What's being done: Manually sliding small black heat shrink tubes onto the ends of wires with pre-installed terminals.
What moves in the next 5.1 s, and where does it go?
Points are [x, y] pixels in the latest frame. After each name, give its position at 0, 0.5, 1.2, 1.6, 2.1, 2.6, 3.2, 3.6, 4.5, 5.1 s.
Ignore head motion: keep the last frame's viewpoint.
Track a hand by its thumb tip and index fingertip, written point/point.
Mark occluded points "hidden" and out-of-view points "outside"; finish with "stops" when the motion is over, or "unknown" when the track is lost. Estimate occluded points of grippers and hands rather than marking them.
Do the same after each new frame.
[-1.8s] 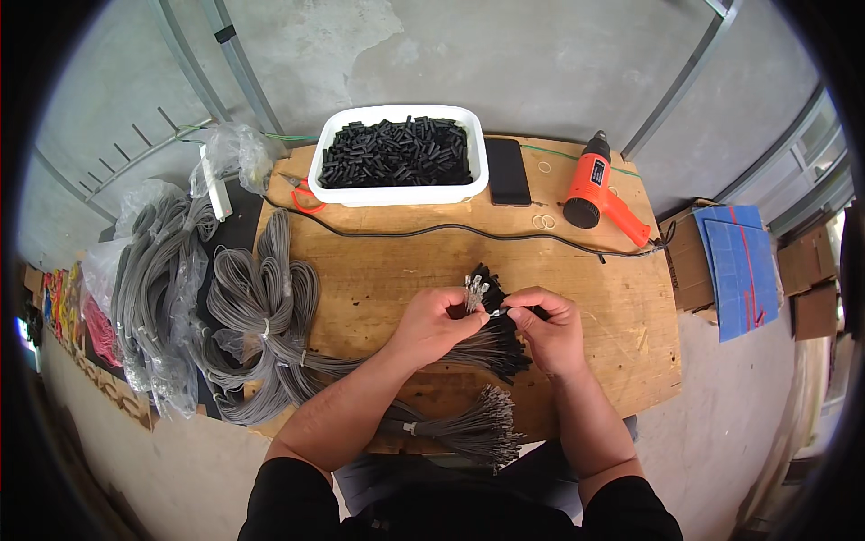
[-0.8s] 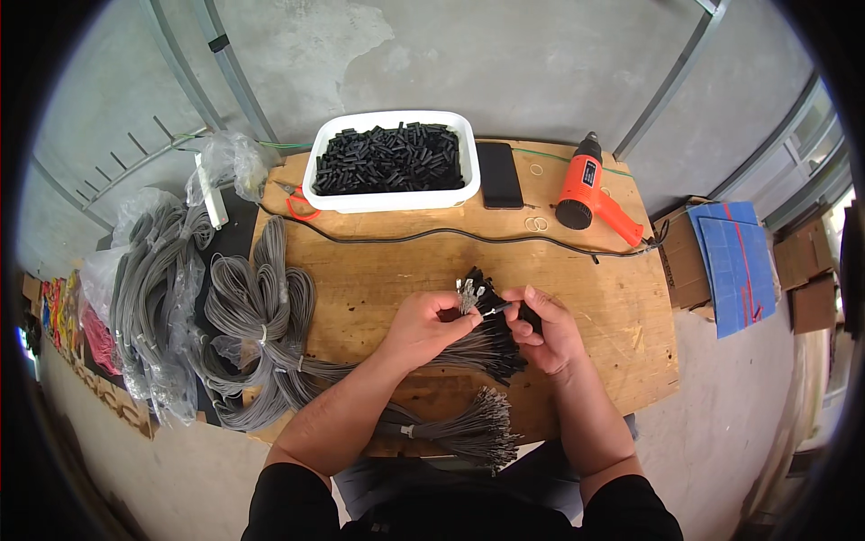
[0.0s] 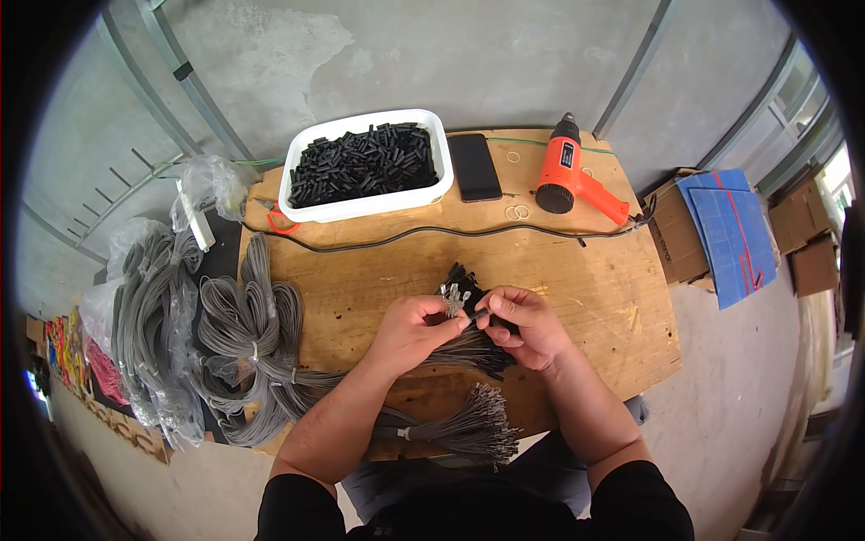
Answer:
handful of black heat shrink tubes: [504, 325] [505, 328] hidden hidden [540, 302] [511, 297] [526, 303] [517, 312] [517, 300] [519, 299]
small black heat shrink tube: [480, 314] [476, 317] [508, 329] [502, 334] hidden hidden hidden hidden hidden hidden
right hand: [495, 298]/[485, 305] [493, 299]/[485, 307] [523, 331]/[521, 324] [516, 339]/[511, 330] [541, 281]/[527, 278] [486, 295]/[484, 295] [517, 277]/[498, 276] [501, 290]/[495, 282] [493, 302]/[487, 292] [493, 301]/[487, 291]

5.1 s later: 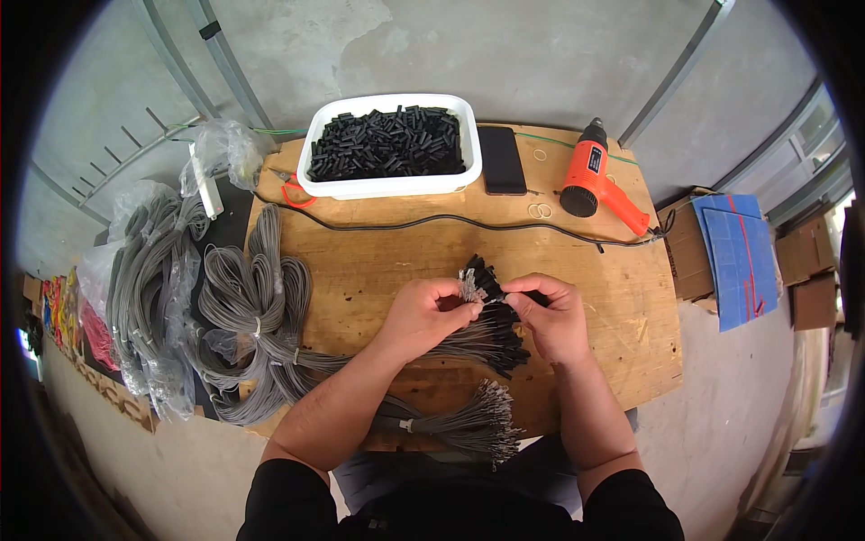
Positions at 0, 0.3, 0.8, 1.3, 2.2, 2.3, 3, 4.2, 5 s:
handful of black heat shrink tubes: [537, 299] [531, 315] [530, 319] [524, 306] [547, 293] [546, 296] [532, 297] [537, 301] [529, 314]
small black heat shrink tube: hidden hidden hidden hidden [536, 268] [534, 269] [498, 296] [504, 300] [504, 301]
right hand: [511, 298]/[505, 287] [520, 286]/[507, 286] [515, 287]/[504, 290] [498, 310]/[492, 298] [545, 270]/[535, 256] [542, 270]/[533, 257] [506, 299]/[508, 290] [507, 301]/[506, 291] [524, 286]/[514, 289]

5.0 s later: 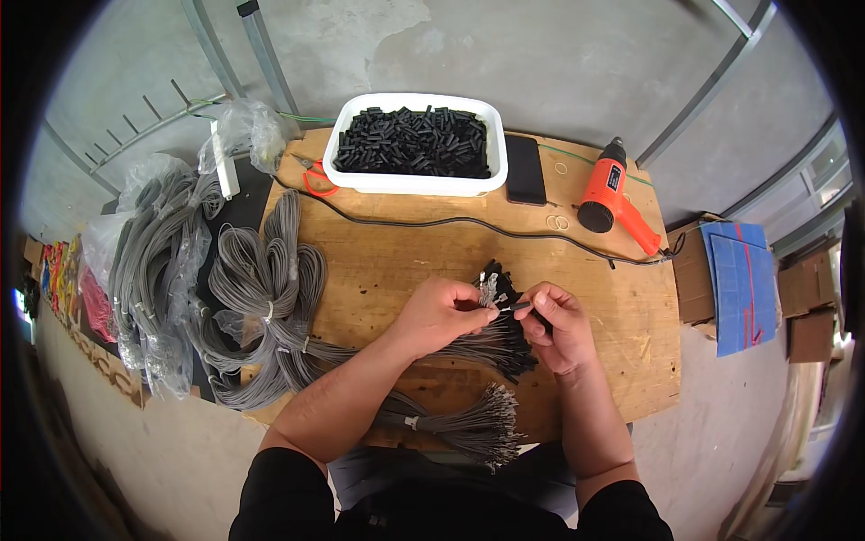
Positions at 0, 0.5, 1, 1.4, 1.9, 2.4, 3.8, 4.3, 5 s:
right hand: [540, 294]/[530, 296] [530, 305]/[522, 304] [527, 304]/[520, 305] [537, 294]/[533, 294] [517, 309]/[513, 305] [543, 292]/[530, 285] [523, 300]/[525, 296] stops

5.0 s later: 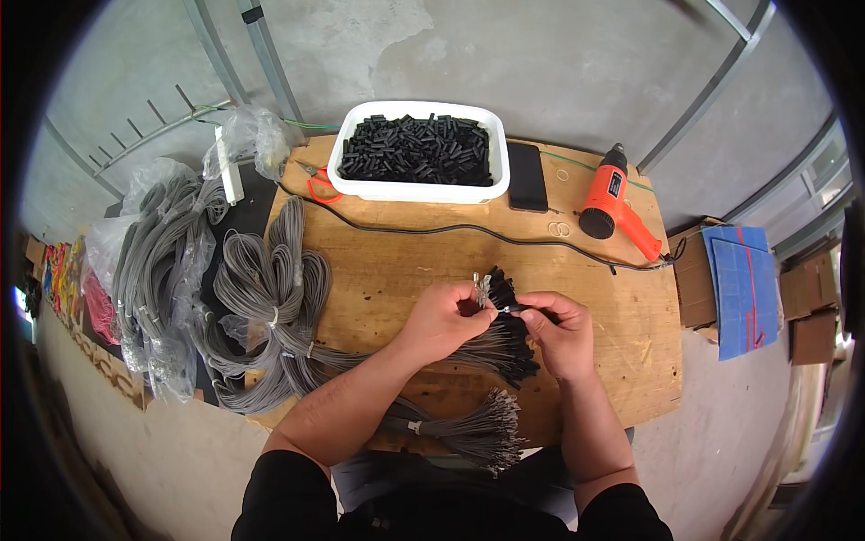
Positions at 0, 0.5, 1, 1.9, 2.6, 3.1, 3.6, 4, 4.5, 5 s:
bunch of grey wires with metal terminals: [482, 293] [483, 294] [486, 296] [488, 300] [482, 303] [484, 309] [493, 308] [489, 307] [491, 306] [485, 298]
handful of black heat shrink tubes: [549, 316] [547, 316] [544, 321] [539, 332] [538, 335] [550, 328] [538, 317] [532, 320] [535, 321] [583, 306]
left hand: [493, 314]/[488, 314] [494, 314]/[488, 315] [489, 319]/[485, 317] [493, 320]/[480, 323] [489, 323]/[481, 324] [486, 326]/[480, 322] [492, 333]/[481, 323] [488, 332]/[483, 320] [488, 325]/[486, 319] [489, 318]/[485, 317]
right hand: [525, 312]/[521, 300] [523, 312]/[518, 302] [531, 306]/[525, 298] [531, 305]/[524, 306] [527, 306]/[521, 310] [537, 300]/[535, 305] [511, 319]/[509, 308] [505, 324]/[510, 319] [509, 323]/[518, 323] [581, 279]/[580, 270]

